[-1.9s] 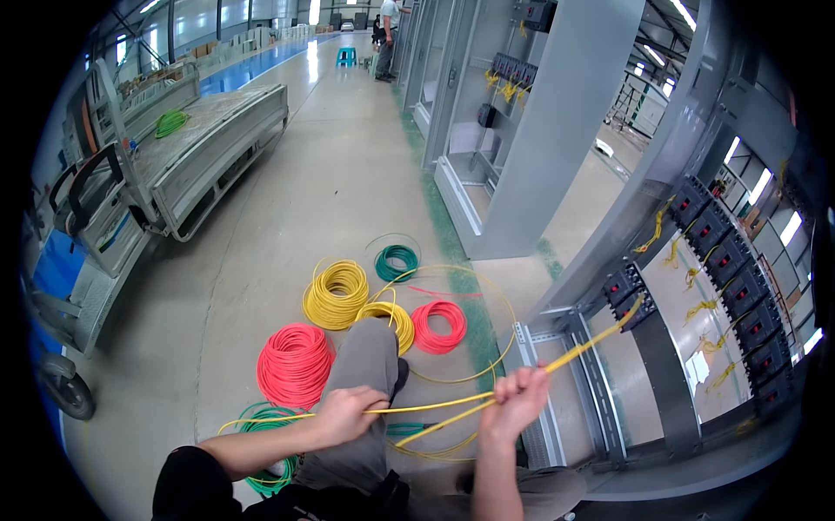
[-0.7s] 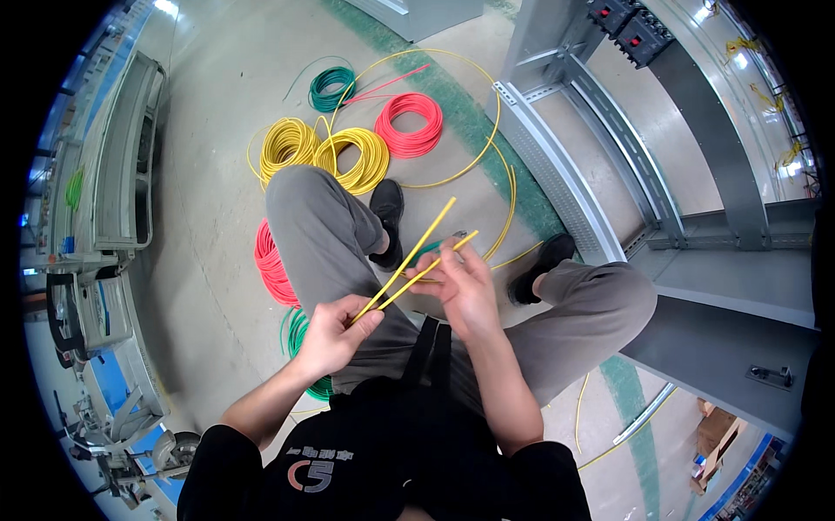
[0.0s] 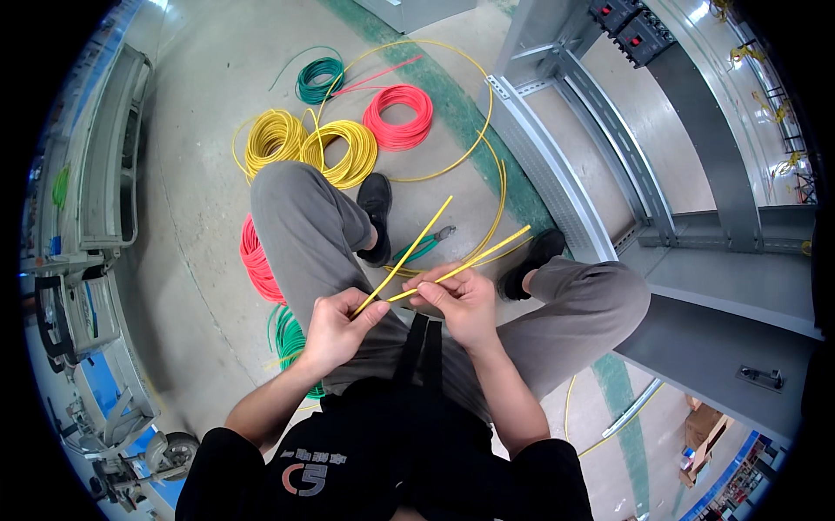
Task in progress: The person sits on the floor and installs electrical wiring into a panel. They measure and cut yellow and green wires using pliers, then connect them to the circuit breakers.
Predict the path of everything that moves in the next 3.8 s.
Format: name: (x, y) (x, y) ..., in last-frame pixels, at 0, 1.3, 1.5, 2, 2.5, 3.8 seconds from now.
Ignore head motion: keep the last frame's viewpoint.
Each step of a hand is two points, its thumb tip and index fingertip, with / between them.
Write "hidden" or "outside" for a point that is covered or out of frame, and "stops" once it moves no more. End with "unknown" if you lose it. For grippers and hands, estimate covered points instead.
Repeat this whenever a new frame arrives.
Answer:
long yellow wire from coil: (398, 264) (430, 284) (432, 282) (444, 297) (473, 294) (382, 334)
cut yellow wire length: (457, 270) (440, 277) (441, 275) (451, 290) (478, 291) (416, 362)
left hand: (385, 305)/(371, 317) (393, 328)/(397, 335) (395, 332)/(394, 348) (401, 338)/(406, 340) (438, 326)/(443, 337) (277, 339)/(283, 319)
right hand: (424, 284)/(423, 278) (468, 248)/(450, 231) (473, 243)/(455, 224) (500, 242)/(482, 220) (538, 231)/(522, 211) (683, 365)/(668, 364)

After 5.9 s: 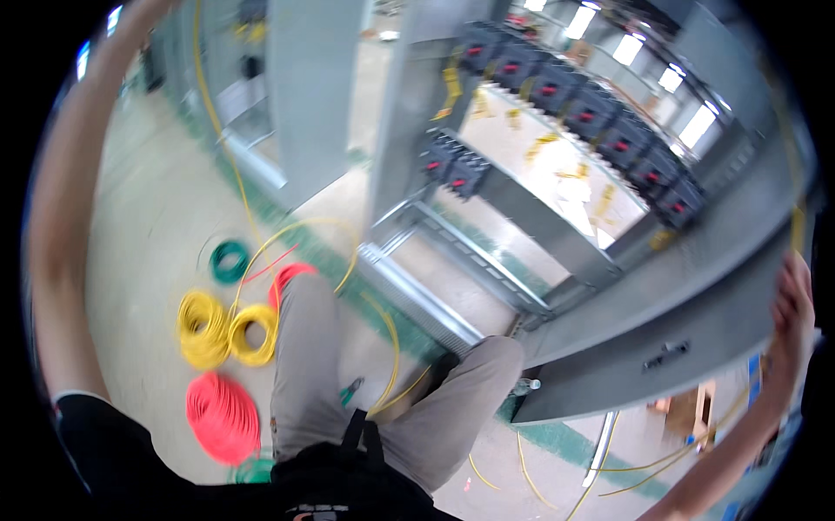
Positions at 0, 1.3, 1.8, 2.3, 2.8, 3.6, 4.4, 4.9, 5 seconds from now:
green-handled pliers: (351, 389) (351, 389) (351, 389) (351, 389) (351, 389) (351, 389) (341, 396) (417, 276) (412, 277)
long yellow wire from coil: (209, 104) (544, 35) (531, 28) (534, 32) (511, 53) (349, 209) (407, 215) (388, 170) (374, 171)
cut yellow wire length: (796, 221) (613, 109) (611, 110) (611, 111) (625, 324) (496, 333) (477, 331) (455, 318) (451, 319)
left hand: outside (563, 70)/(550, 64) (570, 78)/(563, 70) (573, 83)/(561, 74) (536, 135)/(522, 120) (457, 257)/(452, 248) (343, 408)/(332, 390) (408, 292)/(414, 281) (407, 287)/(415, 276)
right hand: (766, 250)/(756, 241) (640, 133)/(638, 144) (636, 134)/(634, 145) (637, 136)/(635, 146) (595, 209)/(587, 222) (478, 263)/(476, 261) (481, 274)/(475, 279) (458, 258)/(458, 258) (454, 259)/(453, 259)

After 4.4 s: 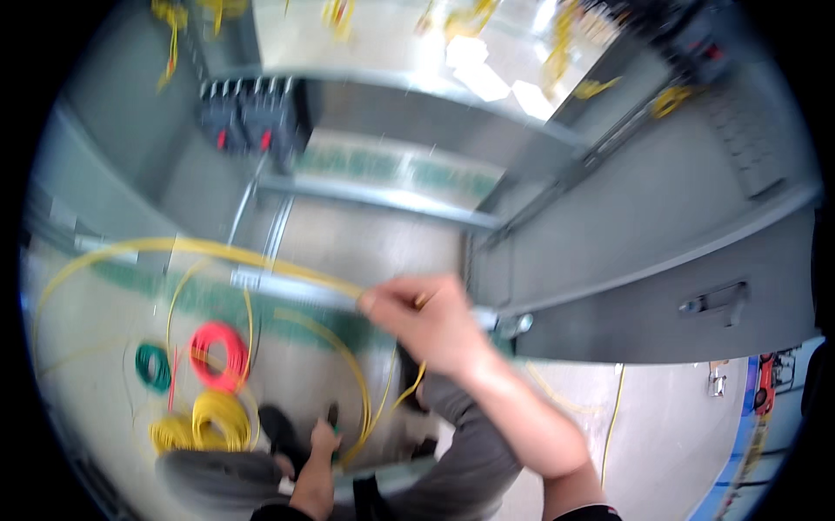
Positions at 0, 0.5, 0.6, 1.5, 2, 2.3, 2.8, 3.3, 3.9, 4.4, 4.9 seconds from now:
green-handled pliers: (333, 423) (291, 322) (272, 351) (271, 351) (168, 339) (133, 366) (110, 365) (169, 384) (283, 408) (303, 422) (303, 422)
long yellow wire from coil: (222, 251) (151, 220) (137, 233) (144, 235) (199, 193) (126, 227) (252, 210) (115, 258) outside stops
cut yellow wire length: (417, 378) (377, 360) (372, 369) (360, 363) (360, 342) (368, 369) (326, 441) (335, 395) stops
cut yellow wire length: hidden hidden hidden hidden hidden hidden hidden hidden (408, 285) (438, 306) (256, 384)
left hand: (341, 436)/(320, 423) (302, 339)/(302, 314) (287, 352)/(290, 323) (282, 367)/(282, 332) (194, 340)/(189, 328) (152, 358)/(143, 350) (132, 356)/(131, 346) (186, 391)/(178, 374) (286, 421)/(275, 423) (293, 467)/(287, 456) unknown
right hand: (371, 300)/(369, 302) (318, 295)/(320, 288) (308, 307)/(311, 299) (301, 311)/(300, 302) (376, 260)/(356, 263) (436, 344)/(419, 345) (356, 453)/(355, 449) (292, 371)/(294, 351) (396, 267)/(363, 274) (409, 312)/(374, 297) (275, 406)/(262, 399)

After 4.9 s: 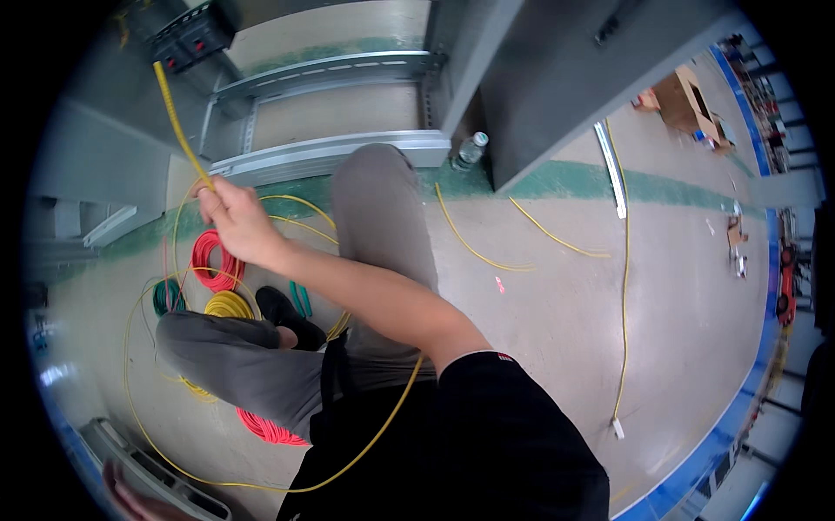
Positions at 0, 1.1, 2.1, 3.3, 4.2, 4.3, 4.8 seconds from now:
long yellow wire from coil: (196, 479) (187, 214) (174, 380) (150, 307) (123, 255) (120, 292) (339, 334)
cut yellow wire length: (300, 225) (300, 225) (313, 232) (478, 289) (503, 264) stops
cut yellow wire length: (198, 169) (175, 204) (156, 323) (134, 268) (127, 224) (127, 227) (318, 279)
left hand: (141, 485)/(128, 462) (160, 293)/(167, 287) (166, 363)/(169, 364) (159, 343)/(162, 341) (148, 323)/(156, 328) (165, 342)/(175, 344) (298, 401)/(290, 388)
right hand: (211, 183)/(206, 189) (243, 116)/(204, 123) (364, 263)/(369, 260) (510, 326)/(510, 323) (456, 290)/(461, 280) (449, 267)/(449, 259) (330, 223)/(305, 219)

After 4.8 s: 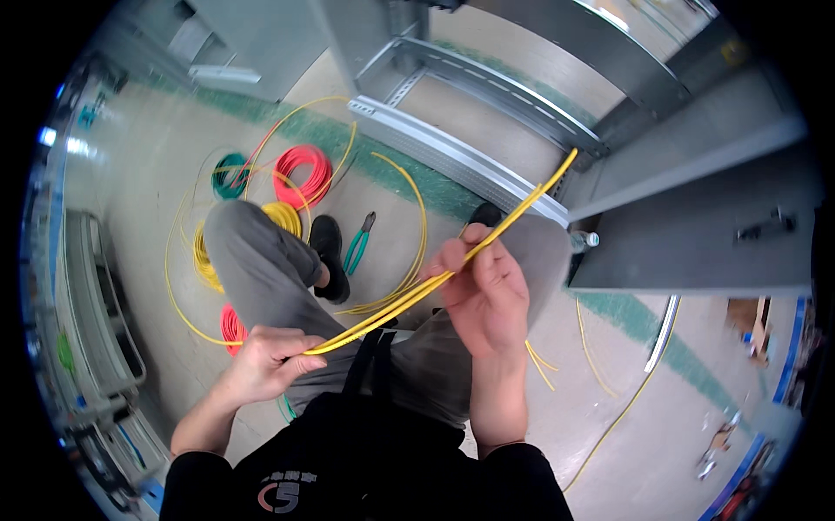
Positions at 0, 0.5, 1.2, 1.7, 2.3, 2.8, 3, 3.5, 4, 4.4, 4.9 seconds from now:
long yellow wire from coil: (378, 319) (267, 344) (354, 322) (375, 298) (402, 291) (485, 319) (484, 321) (456, 311) (121, 239) (230, 181) (264, 113)
cut yellow wire length: (437, 280) (399, 316) (381, 298) (393, 282) (421, 266) (500, 316) (501, 320) (483, 304) (616, 412) (570, 419) (777, 426)
left hand: (327, 365)/(325, 347) (357, 340)/(350, 324) (344, 340)/(354, 330) (367, 312)/(376, 311) (391, 306)/(397, 314) (333, 366)/(341, 365) (325, 350)/(332, 342) (313, 346)/(316, 341) (278, 335)/(275, 328) (510, 421)/(494, 399) (711, 379)/(699, 367)
right hand: (493, 248)/(469, 226) (550, 246)/(545, 237) (410, 256)/(395, 245) (399, 269)/(400, 237) (428, 258)/(405, 253) (616, 241)/(609, 236) (633, 263)/(626, 256) (655, 199)/(646, 187) (512, 469)/(390, 415) (656, 435)/(677, 305) (414, 239)/(447, 174)

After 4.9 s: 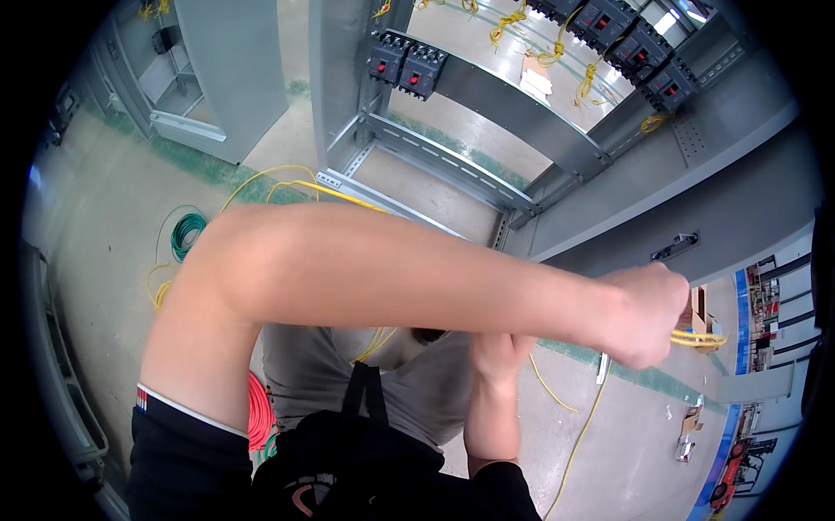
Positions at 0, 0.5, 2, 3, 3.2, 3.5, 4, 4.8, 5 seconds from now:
long yellow wire from coil: (339, 195) (368, 252) (379, 216) hidden outside outside outside outside outside
cut yellow wire length: (691, 340) (525, 348) (540, 307) hidden outside outside outside outside (633, 36)
left hand: (648, 340)/(639, 337) (599, 416)/(598, 407) (483, 282)/(489, 275) outside outside outside outside outside outside
right hand: (479, 298)/(494, 258) (472, 333)/(473, 316) (563, 321)/(548, 310) (719, 21)/(706, 34) (668, 5)/(665, 20) (630, 12)/(627, 22) (631, 17)/(628, 27) (630, 11)/(628, 21) (652, 47)/(643, 70)

